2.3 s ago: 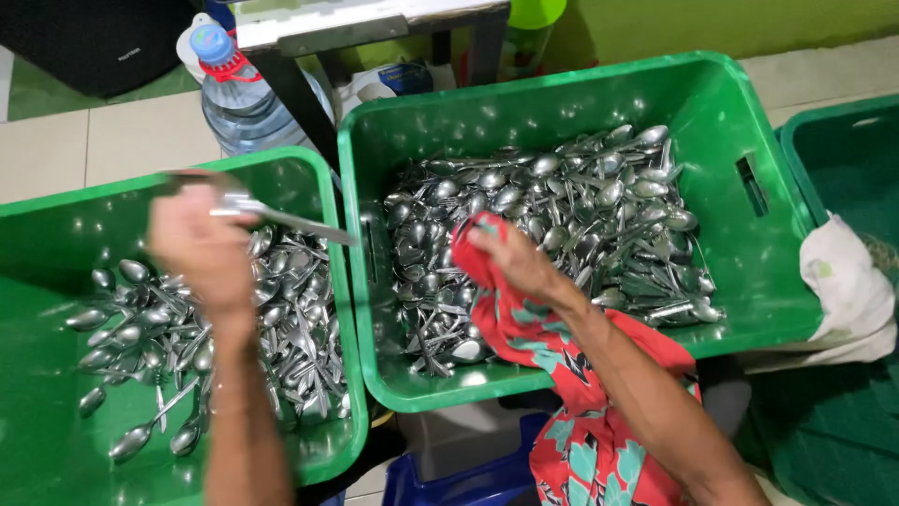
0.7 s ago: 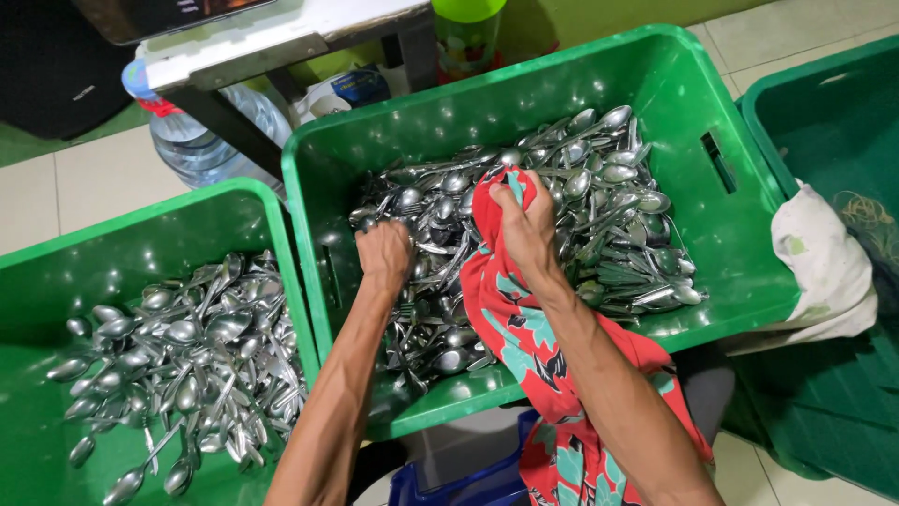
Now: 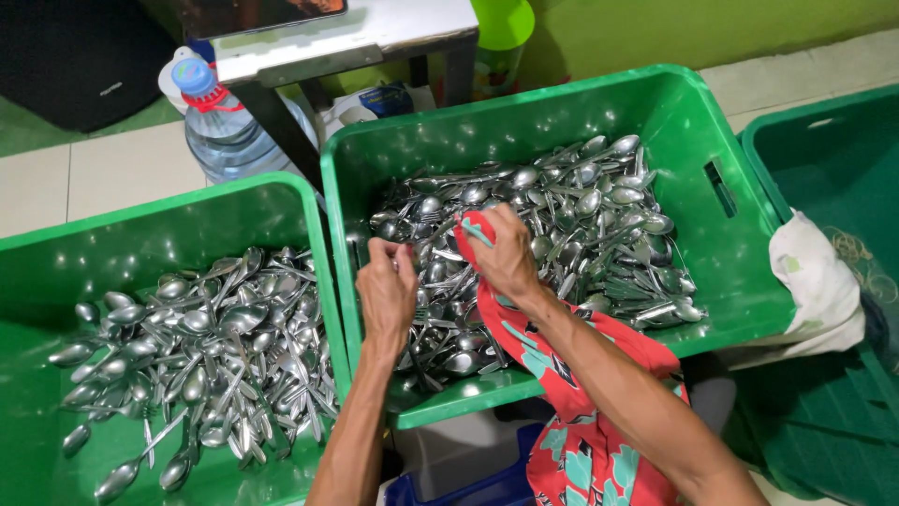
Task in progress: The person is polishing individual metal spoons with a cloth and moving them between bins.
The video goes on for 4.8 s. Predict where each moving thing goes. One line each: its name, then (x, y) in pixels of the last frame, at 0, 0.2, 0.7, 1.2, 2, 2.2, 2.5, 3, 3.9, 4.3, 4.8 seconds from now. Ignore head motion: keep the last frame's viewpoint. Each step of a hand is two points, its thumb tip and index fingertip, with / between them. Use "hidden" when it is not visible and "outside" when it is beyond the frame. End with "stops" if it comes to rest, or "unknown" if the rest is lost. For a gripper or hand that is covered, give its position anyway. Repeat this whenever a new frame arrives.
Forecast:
red floral cloth: (583, 387) (574, 393) (571, 382) (558, 383) (566, 376) (566, 377) (565, 381) (560, 386) (573, 390) (573, 393) (568, 387)
metal spoon: (428, 242) (422, 246) (436, 250) (418, 247) (422, 254) (438, 220) (437, 215) (401, 246) (441, 262) (435, 253) (440, 254)
left hand: (399, 252)/(402, 253) (416, 254)/(414, 257) (405, 257)/(405, 263) (409, 246)/(409, 253) (385, 232)/(389, 236) (467, 286)/(459, 270) (477, 303)/(468, 316) (420, 242)/(449, 234) (431, 265)/(450, 289) (422, 269)/(445, 281) (435, 264)/(446, 280)
right hand: (471, 232)/(474, 228) (440, 249)/(445, 245) (509, 207)/(519, 208) (444, 239)/(455, 289) (459, 265)/(471, 278) (461, 238)/(469, 251) (453, 237)/(462, 255) (421, 267)/(436, 285) (449, 246)/(451, 243) (467, 224)/(468, 225) (466, 224)/(449, 222)

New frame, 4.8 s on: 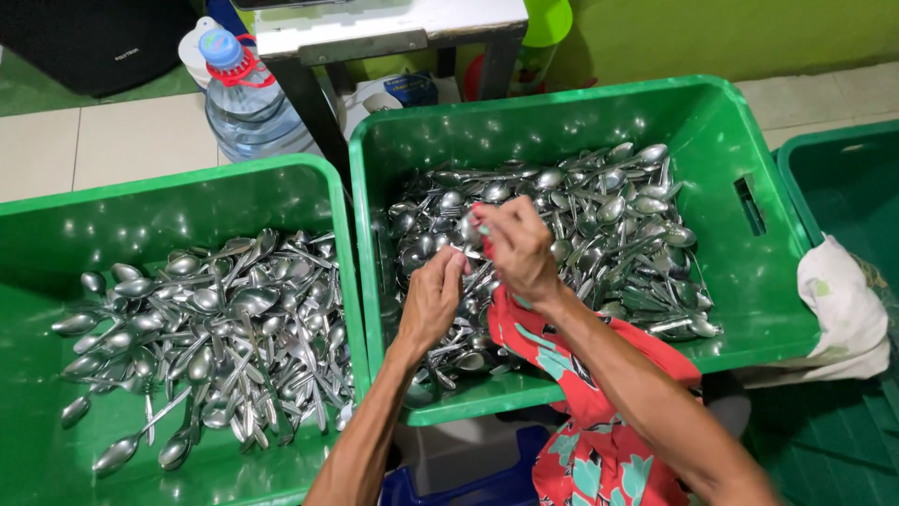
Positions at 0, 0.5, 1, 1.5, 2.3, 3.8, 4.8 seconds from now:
red floral cloth: (590, 391) (593, 389) (588, 367) (576, 363) (576, 369) (580, 379) (597, 375)
metal spoon: (465, 249) (481, 251) (432, 234) (435, 223) (458, 235) (483, 235) hidden
left hand: (460, 258)/(469, 275) (476, 267)/(476, 276) (433, 249)/(446, 262) (460, 252)/(442, 265) (455, 252)/(471, 269) (491, 268)/(474, 297) (399, 228)/(437, 221)
right hand: (493, 220)/(476, 216) (513, 202)/(503, 203) (554, 199)/(546, 210) (531, 185)/(513, 188) (519, 204)/(510, 209) (469, 242)/(488, 246) (426, 277)/(409, 260)

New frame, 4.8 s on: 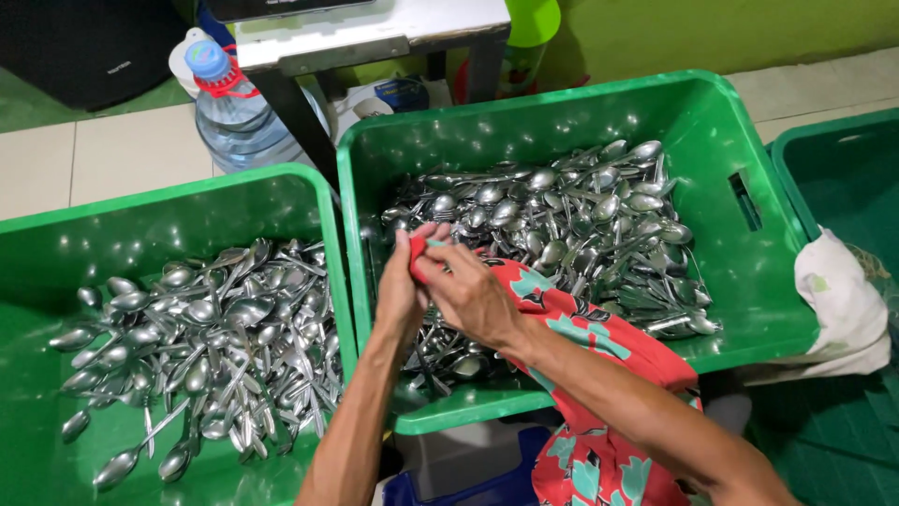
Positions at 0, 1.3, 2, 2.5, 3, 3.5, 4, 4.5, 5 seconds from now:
red floral cloth: (597, 379) (598, 392) (588, 397) (573, 380) (579, 394) (577, 387) stops
metal spoon: hidden hidden hidden (431, 229) (445, 251) (447, 244) (456, 251) (453, 251) (449, 259)
left hand: (397, 233)/(436, 225) (525, 214)/(532, 206) (415, 208)/(410, 213) (419, 248)/(426, 265) (441, 254)/(443, 271) (438, 262)/(444, 280) (445, 265)/(451, 276) (440, 264)/(445, 280) (424, 240)/(438, 261)
right hand: (425, 281)/(408, 265) (434, 324)/(437, 318) (448, 319)/(450, 317) (502, 207)/(492, 198) (462, 235)/(465, 237) (493, 218)/(488, 203) (493, 219)/(494, 223) (497, 214)/(499, 213) (472, 258)/(470, 251)

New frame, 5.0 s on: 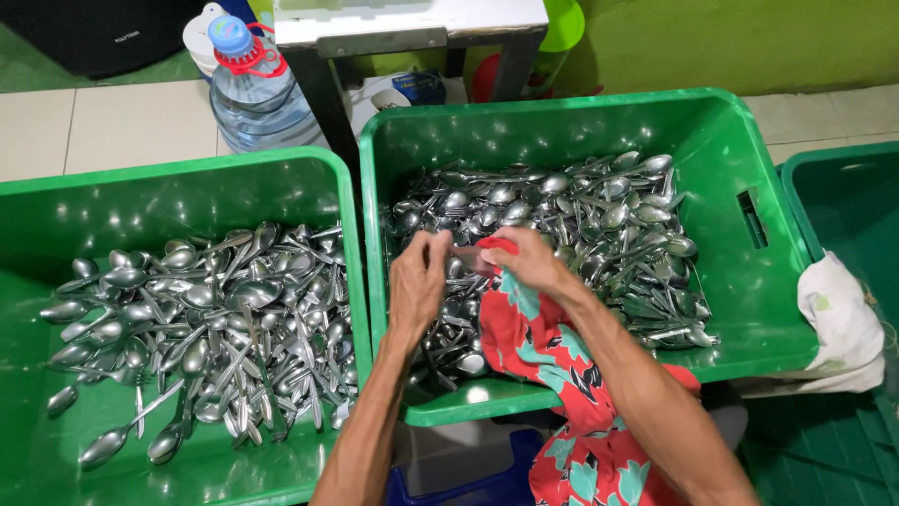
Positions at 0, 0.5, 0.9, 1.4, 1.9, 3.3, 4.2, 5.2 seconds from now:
red floral cloth: (579, 387) (575, 382) (589, 396) (583, 395) (590, 400) (579, 377) (590, 383) (602, 377)
metal spoon: (461, 256) (437, 225) (456, 237) (465, 238) (473, 249) (463, 224) (472, 243) (466, 289)
left hand: (440, 235)/(451, 257) (435, 239)/(448, 228) (426, 231)/(466, 258) (457, 268)/(455, 271) (477, 265)/(459, 258) (480, 250)/(461, 239) (464, 266)/(479, 247) (442, 229)/(466, 212)
right hand: (482, 257)/(479, 250) (520, 207)/(504, 222) (457, 256)/(449, 250) (511, 209)/(512, 205) (496, 219)/(492, 216) (493, 241)/(502, 230) (493, 226)/(479, 204) (464, 257)/(458, 242)

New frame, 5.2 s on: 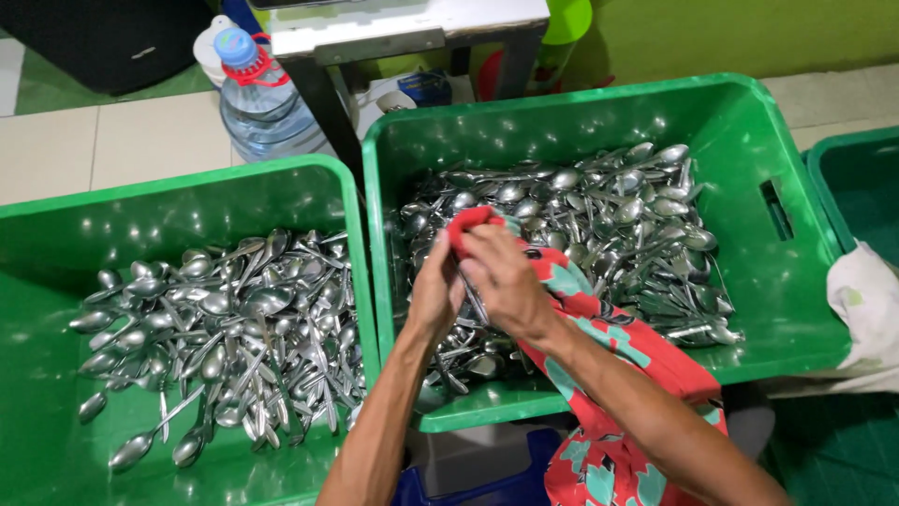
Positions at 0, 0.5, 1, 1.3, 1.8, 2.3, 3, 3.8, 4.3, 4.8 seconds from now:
red floral cloth: (611, 379) (617, 397) (593, 368) (590, 360) (717, 484) (657, 372) (637, 373) (615, 327) (607, 343) (613, 405)
metal spoon: (471, 292) (431, 265) hidden hidden hidden hidden hidden hidden hidden hidden
left hand: (444, 232)/(469, 214) (411, 230)/(417, 216) (320, 215)/(282, 189) (508, 291)/(498, 317) (557, 474)/(588, 376) (519, 304)/(537, 259) (598, 325)/(591, 291) (466, 298)/(457, 293) (474, 283)/(471, 279) (472, 246)/(475, 248)
right hand: (466, 260)/(460, 246) (460, 295)/(456, 284) (552, 205)/(534, 196) (555, 224)/(542, 215) (824, 444)/(823, 418) (823, 283)/(702, 224) (667, 313)/(645, 275) (657, 151)/(618, 187) (598, 177)/(596, 163) (491, 254)/(472, 222)

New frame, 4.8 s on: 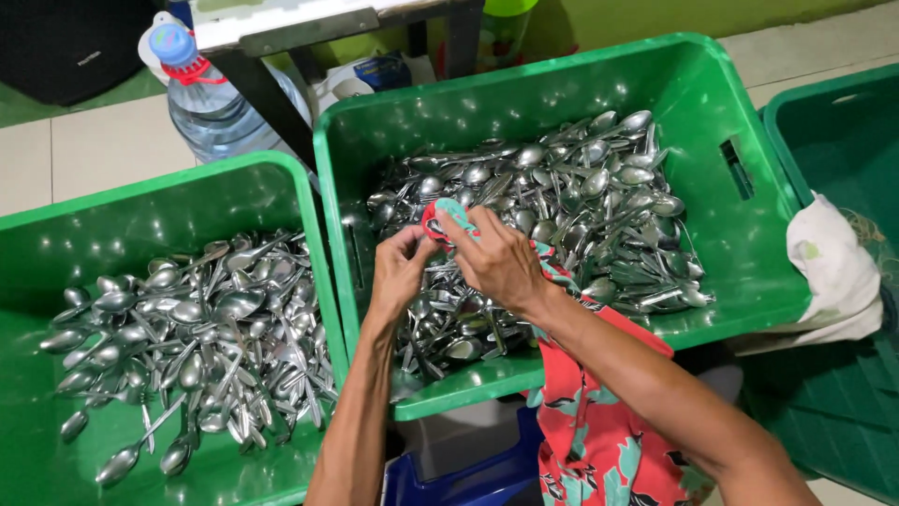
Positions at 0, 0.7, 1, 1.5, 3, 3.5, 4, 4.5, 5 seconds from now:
red floral cloth: (590, 387) (586, 366) (569, 356) (578, 380) (568, 360) (565, 374) (572, 379) stops
metal spoon: (426, 242) (466, 214) (467, 214) hidden (495, 183) (445, 212) (401, 214) (465, 236) (451, 223)
left hand: (441, 238)/(445, 239) (435, 237)/(440, 237) (435, 237)/(438, 244) (453, 249)/(449, 254) (517, 313)/(490, 250) (469, 238)/(468, 255) (402, 228)/(429, 230) (461, 249)/(467, 269) (445, 249)/(456, 254)
right hand: (461, 245)/(438, 213) (509, 213)/(516, 216) (498, 200)/(496, 203) (479, 235)/(454, 223) (493, 210)/(503, 222) (451, 260)/(466, 263) (451, 263)/(460, 259) (476, 215)/(464, 203) (462, 246)/(455, 225)

